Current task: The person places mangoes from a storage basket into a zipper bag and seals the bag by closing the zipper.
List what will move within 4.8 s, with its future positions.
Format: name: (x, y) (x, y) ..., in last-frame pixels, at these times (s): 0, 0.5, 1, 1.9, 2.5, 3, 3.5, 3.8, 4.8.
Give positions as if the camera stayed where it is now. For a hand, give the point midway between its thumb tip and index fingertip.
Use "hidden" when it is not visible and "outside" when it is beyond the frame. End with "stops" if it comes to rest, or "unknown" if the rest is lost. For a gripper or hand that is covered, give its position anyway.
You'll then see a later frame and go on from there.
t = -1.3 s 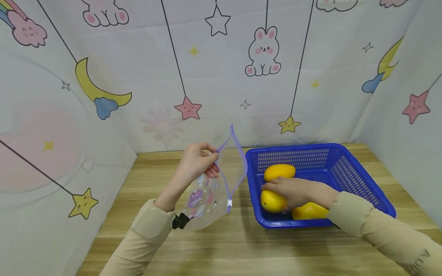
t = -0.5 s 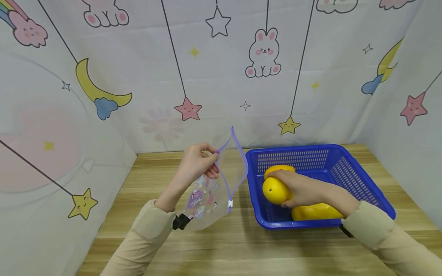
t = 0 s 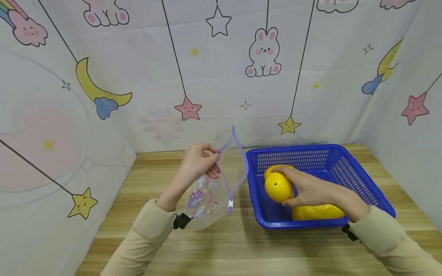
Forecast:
clear zipper bag with purple trim: (215, 186) (216, 186) (216, 186) (214, 187) (215, 189) (222, 191) (224, 194) (226, 194) (222, 183)
plump yellow mango: (279, 188) (280, 180) (281, 173) (266, 159) (247, 160) (239, 173) (236, 177) (235, 182) (207, 195)
left hand: (217, 156) (217, 156) (218, 156) (220, 156) (220, 156) (225, 158) (226, 158) (226, 158) (213, 149)
right hand: (271, 187) (273, 179) (277, 171) (268, 156) (248, 154) (236, 161) (233, 164) (231, 166) (265, 169)

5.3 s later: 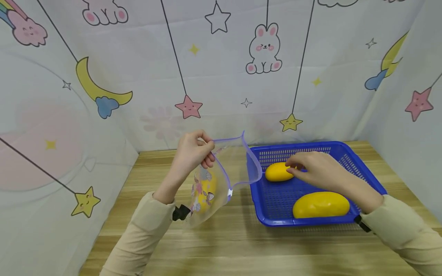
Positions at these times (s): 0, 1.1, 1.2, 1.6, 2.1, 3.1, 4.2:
right hand: (282, 170) (293, 195) (294, 196) (296, 203) (299, 206) (301, 209) (299, 204)

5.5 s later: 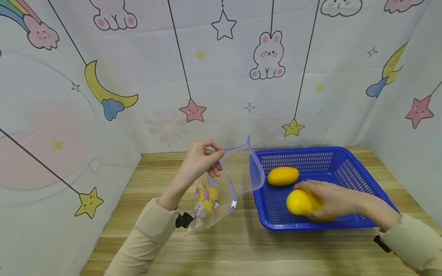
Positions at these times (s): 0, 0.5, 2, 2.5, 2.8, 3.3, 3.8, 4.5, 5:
long yellow mango: (310, 205) (307, 199) (296, 177) (290, 173) (286, 170) (282, 165) (276, 162) (255, 166) (243, 174)
right hand: (295, 201) (294, 196) (290, 168) (284, 161) (282, 159) (279, 155) (276, 151) (257, 155) (244, 161)

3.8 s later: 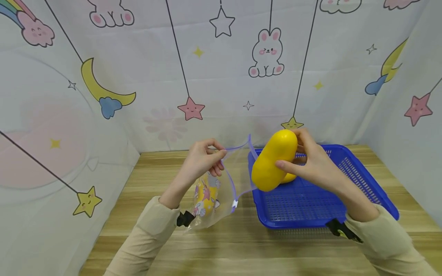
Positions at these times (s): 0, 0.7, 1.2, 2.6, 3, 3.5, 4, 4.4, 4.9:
long yellow mango: (275, 160) (253, 164) (242, 173) (233, 189) (229, 194) stops
right hand: (274, 149) (255, 153) (243, 160) (234, 172) (238, 170) (253, 166) (267, 161) (273, 157) (275, 157)

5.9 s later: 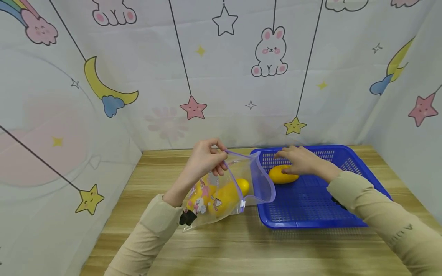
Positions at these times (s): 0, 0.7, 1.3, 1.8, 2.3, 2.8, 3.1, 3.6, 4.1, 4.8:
small yellow mango: (284, 174) (283, 174) (282, 177) (281, 180) (281, 181) (282, 183) (283, 182) (284, 182) (284, 181) (283, 178)
right hand: (273, 165) (271, 172) (272, 177) (272, 180) (273, 181) (273, 182) (274, 181) (275, 180) (276, 179) (273, 175)

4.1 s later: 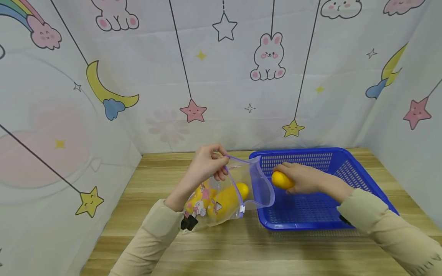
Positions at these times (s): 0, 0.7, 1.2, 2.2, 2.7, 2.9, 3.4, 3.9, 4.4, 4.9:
small yellow mango: (283, 180) (282, 176) (282, 174) (273, 178) (266, 178) (261, 181) (251, 189) (253, 195) (248, 201) (241, 206)
right hand: (275, 181) (272, 177) (272, 176) (262, 179) (255, 180) (250, 183) (241, 189) (245, 196) (246, 197) (255, 182)

